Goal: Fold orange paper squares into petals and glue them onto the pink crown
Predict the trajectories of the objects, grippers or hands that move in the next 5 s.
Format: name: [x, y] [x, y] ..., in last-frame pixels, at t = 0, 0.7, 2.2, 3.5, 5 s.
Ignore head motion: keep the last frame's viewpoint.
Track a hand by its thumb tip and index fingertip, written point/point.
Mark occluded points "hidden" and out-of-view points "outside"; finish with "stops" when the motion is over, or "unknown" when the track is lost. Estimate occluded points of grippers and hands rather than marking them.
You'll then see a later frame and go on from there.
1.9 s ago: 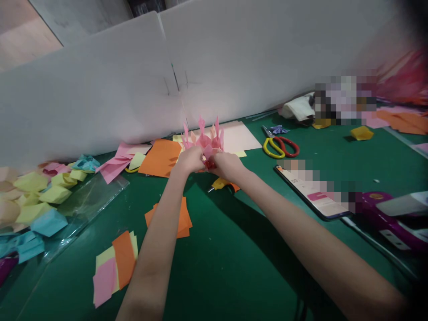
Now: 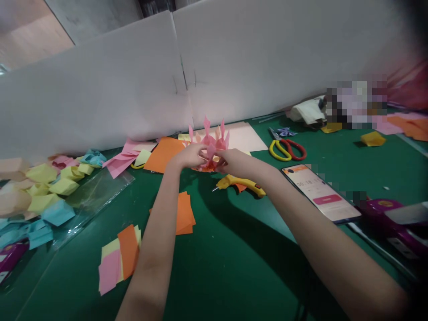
orange paper square: [179, 215] [179, 215] [228, 213] [223, 210] [229, 218]
yellow hot glue gun: [239, 183] [236, 181] [259, 171] stops
left hand: [204, 164]/[213, 158] [168, 149]/[176, 148] [251, 240]/[233, 204] [218, 210]/[214, 196] [225, 215]/[214, 211]
right hand: [221, 168]/[211, 162] [240, 195]/[243, 183] [236, 189]/[230, 188] [226, 203]/[223, 201] [223, 205]/[228, 209]

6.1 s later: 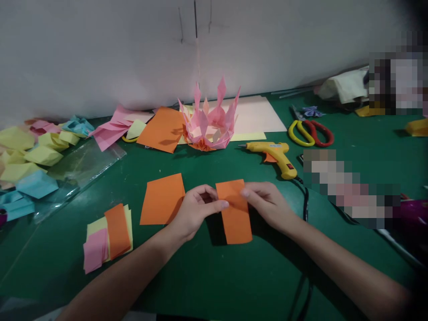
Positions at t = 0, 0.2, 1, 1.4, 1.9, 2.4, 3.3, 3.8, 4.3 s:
orange paper square: [234, 211] [229, 206] [222, 193] [217, 188] [217, 179] [228, 181] [223, 186] stops
left hand: [231, 203]/[217, 200] [226, 198]/[213, 195] [215, 187]/[203, 192] [208, 181]/[198, 184] [211, 188]/[211, 196] [204, 193]/[221, 172] [217, 200]/[217, 201] [210, 199]/[216, 198] [213, 208]/[223, 197]
right hand: [236, 190]/[252, 206] [230, 191]/[250, 206] [226, 195]/[231, 209] [228, 192]/[229, 206] [232, 190]/[235, 161] [236, 188]/[236, 172] [238, 200]/[242, 204] [240, 195]/[239, 199] [237, 191]/[227, 195]

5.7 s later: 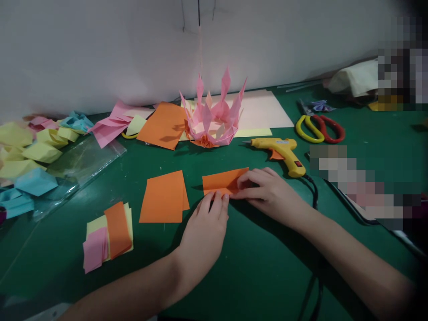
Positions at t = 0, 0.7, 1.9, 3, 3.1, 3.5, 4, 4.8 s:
orange paper square: [225, 183] [228, 187] [230, 194] [224, 191] stops
left hand: [219, 219]/[227, 200] [220, 212]/[214, 204] [243, 225]/[230, 199] [218, 213]/[225, 199] [228, 217]/[224, 200] [246, 239]/[226, 202] [246, 240]/[226, 201] [232, 220]/[215, 192]
right hand: [242, 192]/[231, 199] [265, 187]/[256, 197] [240, 209]/[233, 206] [237, 191]/[230, 193] [237, 191]/[230, 193] [236, 189]/[231, 192] [229, 196]/[230, 191] [246, 199]/[227, 190]

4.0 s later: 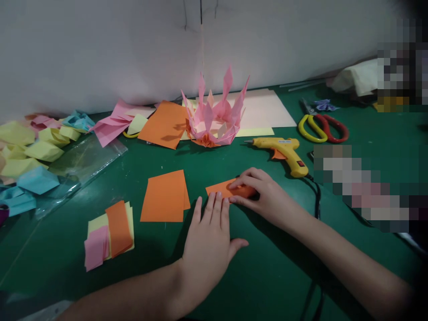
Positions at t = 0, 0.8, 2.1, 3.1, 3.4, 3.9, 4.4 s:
left hand: [248, 240]/[228, 200] [233, 220]/[217, 192] [222, 201]/[219, 211] [221, 200]/[221, 194] [225, 199]/[219, 190] [220, 198]/[219, 204] [221, 200]/[222, 204]
right hand: [231, 196]/[232, 191] [248, 198]/[228, 189] [239, 193]/[243, 200] [236, 192]/[246, 200] stops

